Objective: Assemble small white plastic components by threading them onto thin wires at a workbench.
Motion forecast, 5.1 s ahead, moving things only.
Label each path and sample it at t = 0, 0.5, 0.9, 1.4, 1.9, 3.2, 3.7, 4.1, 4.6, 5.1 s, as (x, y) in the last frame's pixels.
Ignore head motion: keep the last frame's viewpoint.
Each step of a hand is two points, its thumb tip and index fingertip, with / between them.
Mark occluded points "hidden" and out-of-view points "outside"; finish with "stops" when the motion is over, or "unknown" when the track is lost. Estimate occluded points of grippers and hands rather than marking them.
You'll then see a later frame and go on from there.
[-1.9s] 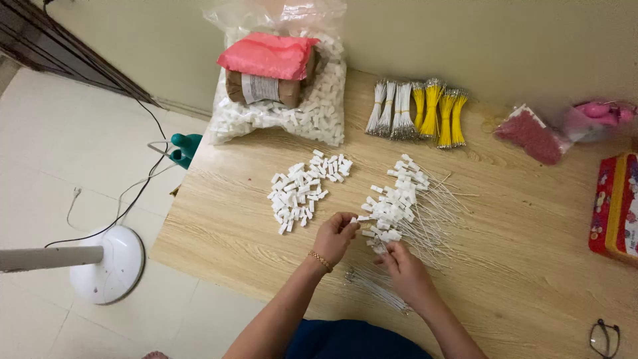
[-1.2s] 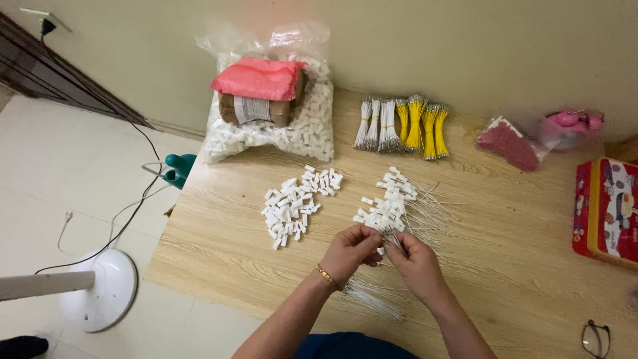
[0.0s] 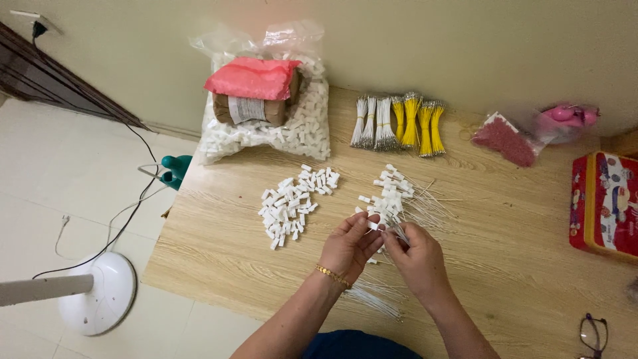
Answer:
bunch of thin white wires: (400, 234) (395, 233) (390, 233) (388, 236) (400, 225) (406, 236) (403, 235) (399, 232) (393, 238) (411, 227)
left hand: (362, 220)/(366, 214) (366, 226)/(367, 221) (366, 225)/(363, 222) (367, 226)/(364, 226) (315, 214)/(312, 210) (373, 229)/(373, 221) (372, 230)/(373, 223) (374, 231)/(375, 224) (378, 236)/(377, 229) (327, 202)/(331, 200)
right hand: (386, 237)/(389, 235) (387, 237)/(390, 240) (382, 239)/(383, 238) (383, 239)/(382, 240) (394, 228)/(397, 235) (396, 237)/(391, 239) (396, 238)/(390, 238) (392, 237)/(389, 236) (389, 243)/(386, 243) (408, 230)/(406, 233)

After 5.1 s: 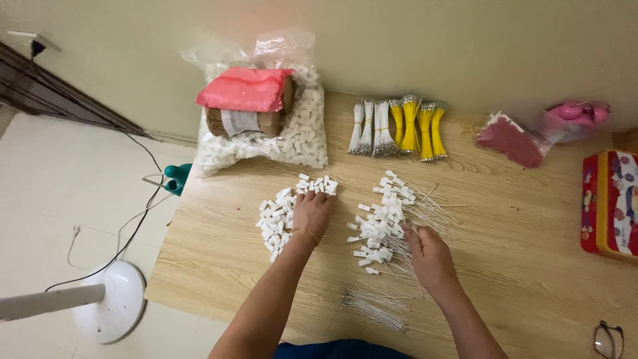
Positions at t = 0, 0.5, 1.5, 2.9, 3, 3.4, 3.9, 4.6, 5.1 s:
bunch of thin white wires: (412, 230) (410, 232) (408, 242) (412, 238) (411, 238) (409, 239) (409, 236) (413, 244) (409, 244)
small white plastic connector: hidden (344, 215) (388, 233) (388, 233) (389, 233) (389, 234) (388, 233) (377, 228) (381, 231)
left hand: (327, 206)/(331, 204) (339, 222)/(343, 214) (384, 233)/(384, 232) (385, 231)/(383, 234) (385, 231)/(385, 231) (382, 229)/(386, 232) (381, 231)/(384, 235) (368, 222)/(372, 216) (371, 220)/(372, 225)
right hand: (409, 234)/(407, 237) (398, 241)/(396, 240) (398, 248)/(397, 244) (399, 241)/(397, 241) (397, 242)/(396, 241) (399, 238)/(394, 240) (400, 239)/(395, 238) (393, 247)/(396, 248) (395, 244)/(398, 240)

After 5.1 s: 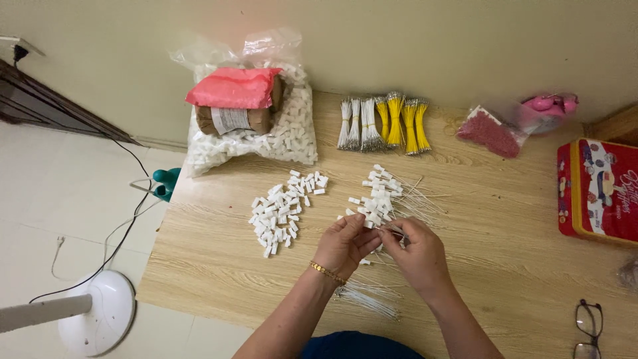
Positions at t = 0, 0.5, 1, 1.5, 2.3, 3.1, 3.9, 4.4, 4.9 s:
bunch of thin white wires: (396, 234) (391, 233) (390, 230) (403, 220) (401, 227) (399, 224) (394, 232) (391, 231) (384, 232)
left hand: (359, 214)/(361, 219) (364, 216)/(362, 224) (344, 210)/(334, 198) (326, 200)/(322, 198) (369, 225)/(371, 221) (371, 222)/(374, 225) (354, 213)/(363, 208) (358, 217)/(364, 214) (360, 219)/(360, 216)
right hand: (382, 235)/(385, 231) (381, 233)/(382, 231) (390, 236)/(384, 234) (400, 225)/(397, 222) (386, 233)/(384, 229) (388, 227)/(386, 229) (379, 236)/(384, 233) stops

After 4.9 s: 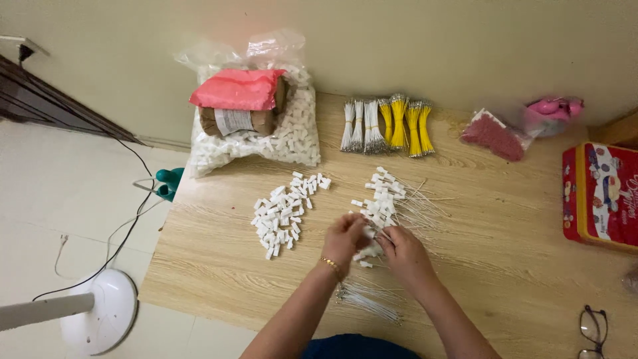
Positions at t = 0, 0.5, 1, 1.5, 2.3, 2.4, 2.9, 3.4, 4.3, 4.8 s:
bunch of thin white wires: (385, 235) (402, 227) (402, 229) (396, 235) (403, 231) (402, 231) (398, 233) (396, 234) (390, 234) (387, 230)
left hand: (361, 222)/(360, 218) (308, 208)/(309, 203) (371, 230)/(372, 223) (370, 226)/(372, 224) (364, 227)/(363, 213) (363, 227)/(361, 212) (364, 229)/(359, 212) (359, 222)/(355, 210) (362, 227)/(358, 218) (362, 211)/(361, 203)
right hand: (381, 240)/(382, 236) (394, 231)/(396, 216) (387, 235)/(387, 230) (381, 239)/(379, 236) (388, 238)/(386, 236) (389, 239)/(386, 237) (390, 239)/(385, 242) (386, 239)/(384, 241) (382, 238)/(384, 244) (380, 233)/(388, 246)

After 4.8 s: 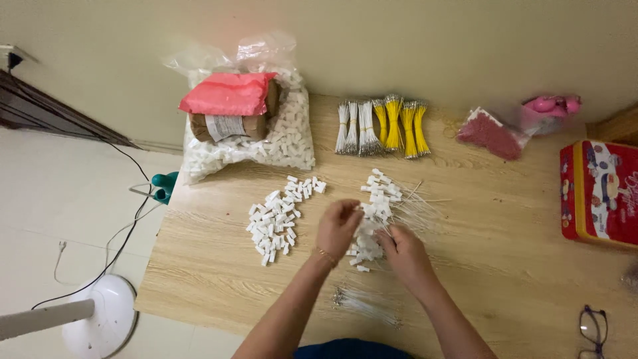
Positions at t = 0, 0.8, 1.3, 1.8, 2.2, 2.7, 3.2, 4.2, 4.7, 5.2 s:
bunch of thin white wires: (387, 232) (399, 222) (402, 233) (400, 232) (390, 232) (392, 235) (393, 229) (395, 235) (396, 235) (383, 240)
small white plastic connector: hidden (339, 202) (369, 221) (374, 226) (373, 229) hidden hidden hidden hidden hidden
left hand: (361, 214)/(360, 205) (337, 204)/(338, 200) (359, 220)/(359, 209) (363, 225)/(362, 215) (364, 228)/(362, 219) (327, 207)/(323, 195) (319, 215)/(319, 209) (360, 217)/(360, 210) (362, 220)/(363, 215) (366, 226)/(363, 223)
right hand: (379, 235)/(388, 248) (389, 233)/(385, 225) (388, 237)/(388, 229) (388, 238)/(387, 238) (381, 238)/(383, 236) (393, 245)/(387, 234) (387, 235)/(384, 230) (381, 241)/(384, 237) (385, 240)/(386, 237) (379, 244)/(379, 243)

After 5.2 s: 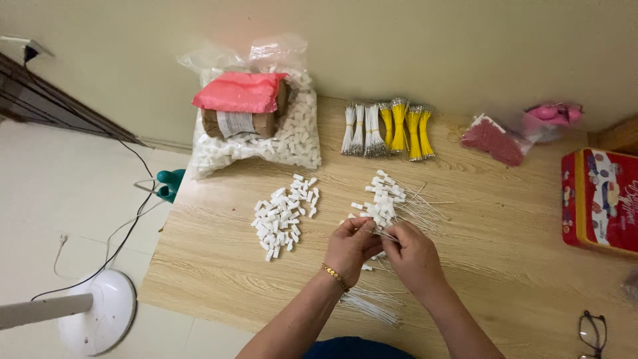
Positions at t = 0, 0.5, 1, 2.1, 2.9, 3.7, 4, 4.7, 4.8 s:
bunch of thin white wires: (389, 236) (396, 231) (403, 232) (403, 233) (399, 231) (398, 230) (399, 226) (399, 236) (398, 235)
left hand: (373, 223)/(369, 221) (315, 219)/(313, 212) (372, 225)/(373, 217) (365, 216)/(367, 211) (372, 219)/(370, 217) (317, 205)/(317, 200) (318, 211)/(314, 208) (376, 223)/(375, 224) (374, 223)/(374, 225)
right hand: (385, 241)/(385, 240) (394, 240)/(389, 234) (388, 238)/(388, 232) (390, 235)/(389, 232) (392, 234)/(389, 234) (395, 238)/(392, 233) (394, 234)/(394, 217) (389, 242)/(387, 236) (389, 238)/(387, 233)

